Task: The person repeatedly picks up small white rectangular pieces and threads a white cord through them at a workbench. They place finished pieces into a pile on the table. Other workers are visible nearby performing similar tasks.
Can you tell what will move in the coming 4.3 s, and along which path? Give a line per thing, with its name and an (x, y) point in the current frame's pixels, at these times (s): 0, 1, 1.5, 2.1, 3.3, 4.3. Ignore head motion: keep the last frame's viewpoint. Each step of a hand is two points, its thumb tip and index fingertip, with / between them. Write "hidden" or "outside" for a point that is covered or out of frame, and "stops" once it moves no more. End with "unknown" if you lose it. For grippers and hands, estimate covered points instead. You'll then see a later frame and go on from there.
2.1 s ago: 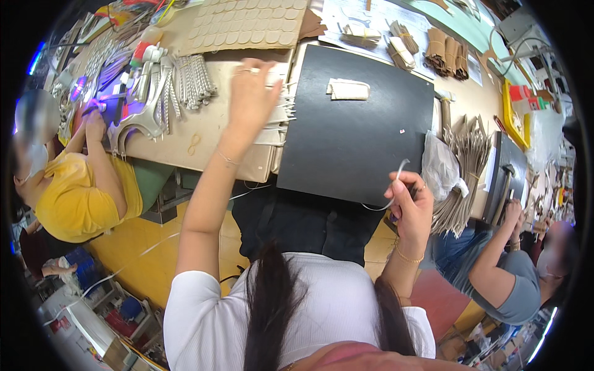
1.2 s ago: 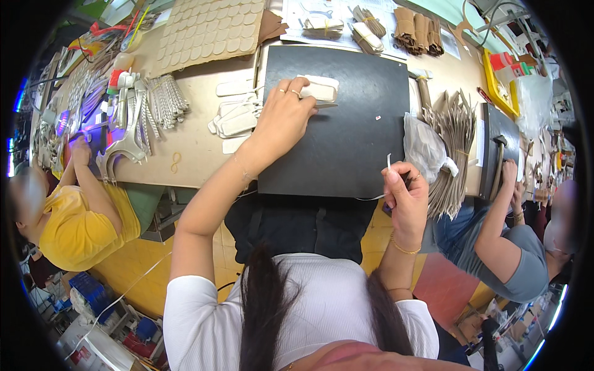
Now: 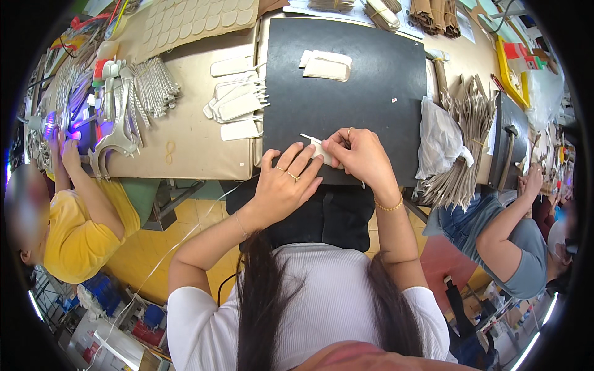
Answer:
long white cord: (320, 141) (347, 158) (346, 156) (349, 158) (338, 135) (336, 152)
white rectangular piece: (320, 152) (327, 155) (326, 155) (334, 163) stops
left hand: (316, 180)/(320, 159) (312, 180)/(316, 157) (317, 175)/(336, 154) (319, 171)/(339, 152) (318, 158)/(326, 146) (318, 160)/(327, 147)
right hand: (325, 141)/(331, 151) (352, 157)/(359, 168) (350, 155)/(360, 164) (357, 176)/(354, 163) (348, 140)/(347, 123) (345, 176)/(341, 156)

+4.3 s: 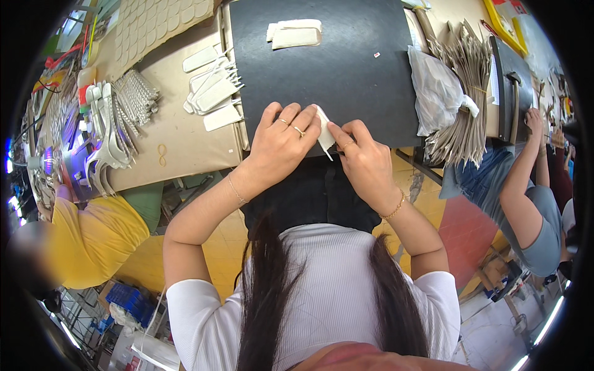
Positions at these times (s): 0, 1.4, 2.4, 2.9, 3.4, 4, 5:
long white cord: (327, 121) (340, 136) (350, 116) (355, 105) (347, 93) (320, 102) (312, 119)
thread snips with purple handle: hidden hidden (363, 130) (383, 62) (363, 100) (357, 105) (339, 112)
white rectangular piece: (322, 129) (316, 129) (286, 127) hidden hidden hidden hidden
white rectangular piece: (295, 37) (295, 37) (295, 37) (295, 37) (296, 36) (310, 119) (311, 128)
left hand: (309, 132)/(315, 118) (316, 129)/(307, 115) (280, 123)/(269, 115) (290, 46)/(285, 29) (300, 47)/(296, 41) (309, 147)/(307, 125) (308, 156)/(309, 132)
right hand: (341, 144)/(332, 124) (354, 146)/(349, 128) (350, 126)/(355, 116) (357, 60)/(372, 43) (342, 98)/(351, 91) (329, 103)/(333, 105) (321, 117)/(327, 122)

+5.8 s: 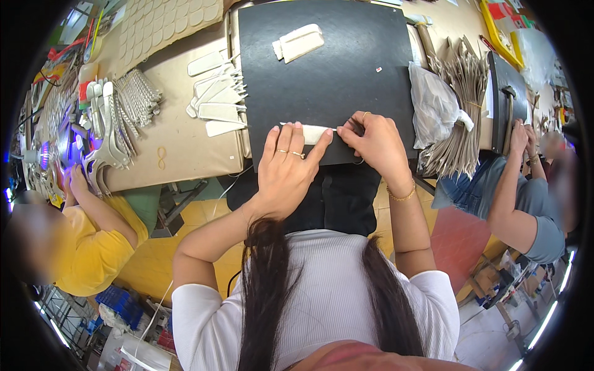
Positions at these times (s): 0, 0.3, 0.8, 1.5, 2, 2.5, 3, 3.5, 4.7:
long white cord: (334, 129) (336, 131) (332, 134) (320, 116) (325, 126) (322, 130) (313, 126) (323, 137) (329, 136)
thread snips with purple handle: (357, 129) hidden hidden hidden hidden hidden hidden hidden (338, 149)
white rectangular piece: (312, 134) (317, 140) (317, 141) (307, 139) (319, 137) (317, 138) (305, 130) (308, 130) (297, 140)
left hand: (310, 158)/(324, 132) (305, 155)/(326, 131) (305, 150)/(324, 131) (295, 136)/(310, 123) (308, 145)/(311, 129) (307, 147)/(311, 128) (297, 134)/(297, 110) (296, 143)/(309, 123) (299, 139)/(293, 128)
right hand: (338, 127)/(351, 132) (344, 143)/(345, 136) (347, 157)/(335, 136) (339, 133)/(327, 117) (333, 137)/(332, 126) (333, 160)/(326, 136) (326, 150)/(319, 128) (338, 159)/(328, 139) (337, 156)/(342, 137)

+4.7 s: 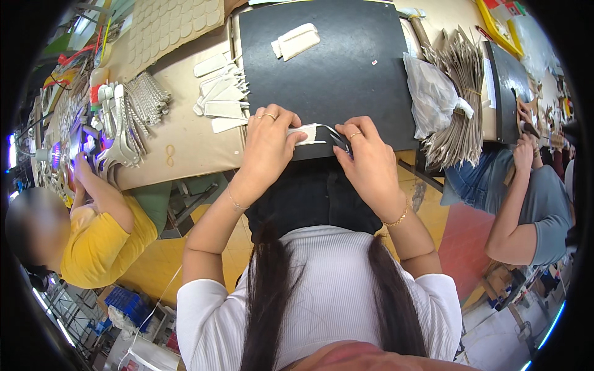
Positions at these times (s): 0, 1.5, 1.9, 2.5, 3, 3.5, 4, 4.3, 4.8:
long white cord: (329, 129) (358, 106) (367, 120) (323, 138) (320, 131) (313, 111) (310, 112) (320, 113) (337, 112)
thread snips with purple handle: (340, 142) (378, 71) (392, 94) (352, 126) (359, 140) (345, 111) (336, 108) (352, 110) (358, 110)
white rectangular piece: (300, 44) (302, 46) (312, 106) (310, 109) (310, 109) (316, 119) stops
left hand: (301, 134)/(295, 123) (301, 57)/(293, 44) (306, 111)/(294, 101) (321, 127)/(314, 130) (305, 120)/(297, 122) (313, 151)/(311, 130) stops
right hand: (339, 148)/(342, 130) (350, 75)/(359, 60) (359, 92)/(365, 68) (322, 146)/(326, 92) (332, 137)/(335, 130) (321, 111)/(327, 118) (317, 111)/(325, 113) (329, 112)/(342, 114) (340, 110)/(357, 112)

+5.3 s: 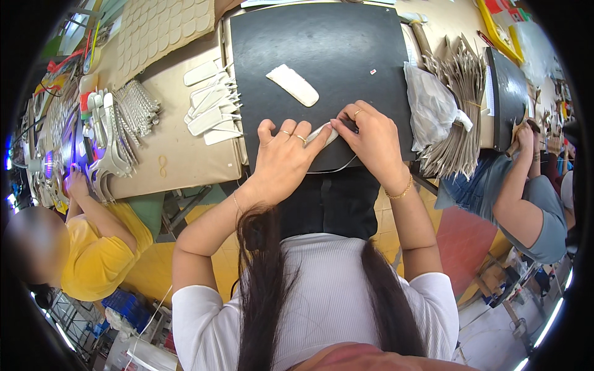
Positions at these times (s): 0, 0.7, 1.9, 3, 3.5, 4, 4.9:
long white cord: (329, 123) (334, 129) (331, 137) (324, 147) (321, 144) (327, 153) (326, 152)
thread snips with purple handle: (350, 124) (346, 159) (353, 148) (343, 173) (333, 176) (354, 179) (344, 162)
white rectangular piece: (319, 137) (319, 142) (324, 148) (319, 150) (314, 148) (299, 139) (294, 154)
left hand: (304, 147)/(327, 128) (312, 141)/(325, 129) (315, 160)/(318, 142) (307, 155)/(314, 133) (304, 153)/(311, 132) (299, 156)/(306, 138) (298, 157)/(297, 141)
right hand: (336, 122)/(345, 119) (344, 160)/(337, 135) (336, 144)/(340, 138) (337, 172)/(330, 150) (333, 176)/(324, 149) (346, 174)/(336, 157) (338, 169)/(338, 144)

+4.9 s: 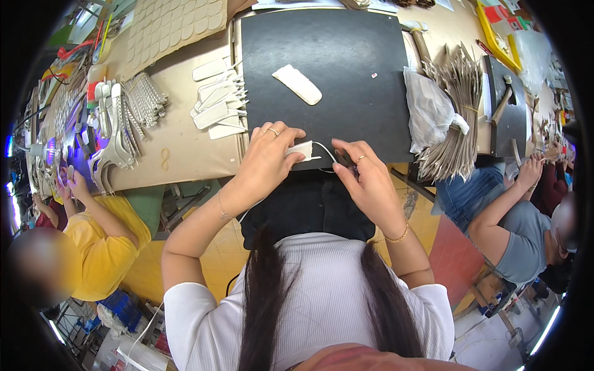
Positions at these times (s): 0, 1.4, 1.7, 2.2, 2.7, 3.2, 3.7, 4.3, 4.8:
long white cord: (327, 150) (339, 146) (346, 147) (359, 154) (360, 153) (342, 164) (342, 167) (309, 131) (307, 132)
thread snips with purple handle: (344, 160) (381, 113) (390, 119) (390, 127) (387, 132) (367, 138) (364, 129) (331, 123) (330, 124)
white rectangular piece: (299, 85) (299, 85) (301, 86) (299, 86) (301, 110) (316, 140) (321, 140) (316, 142) (314, 142)
left hand: (299, 156)/(299, 140) (294, 104)/(296, 83) (296, 93)/(294, 73) (295, 92)/(288, 75) (302, 119)/(287, 108) (336, 145)/(330, 131) (307, 158)/(310, 139) (306, 163)/(309, 143) (306, 163)/(309, 144)
right hand: (338, 167)/(338, 143) (353, 115)/(366, 93) (360, 118)/(372, 98) (365, 120)/(382, 88) (363, 123)/(378, 91) (341, 140)/(351, 100) (337, 135)/(342, 105) (316, 129)/(316, 104) (316, 130)/(317, 105)

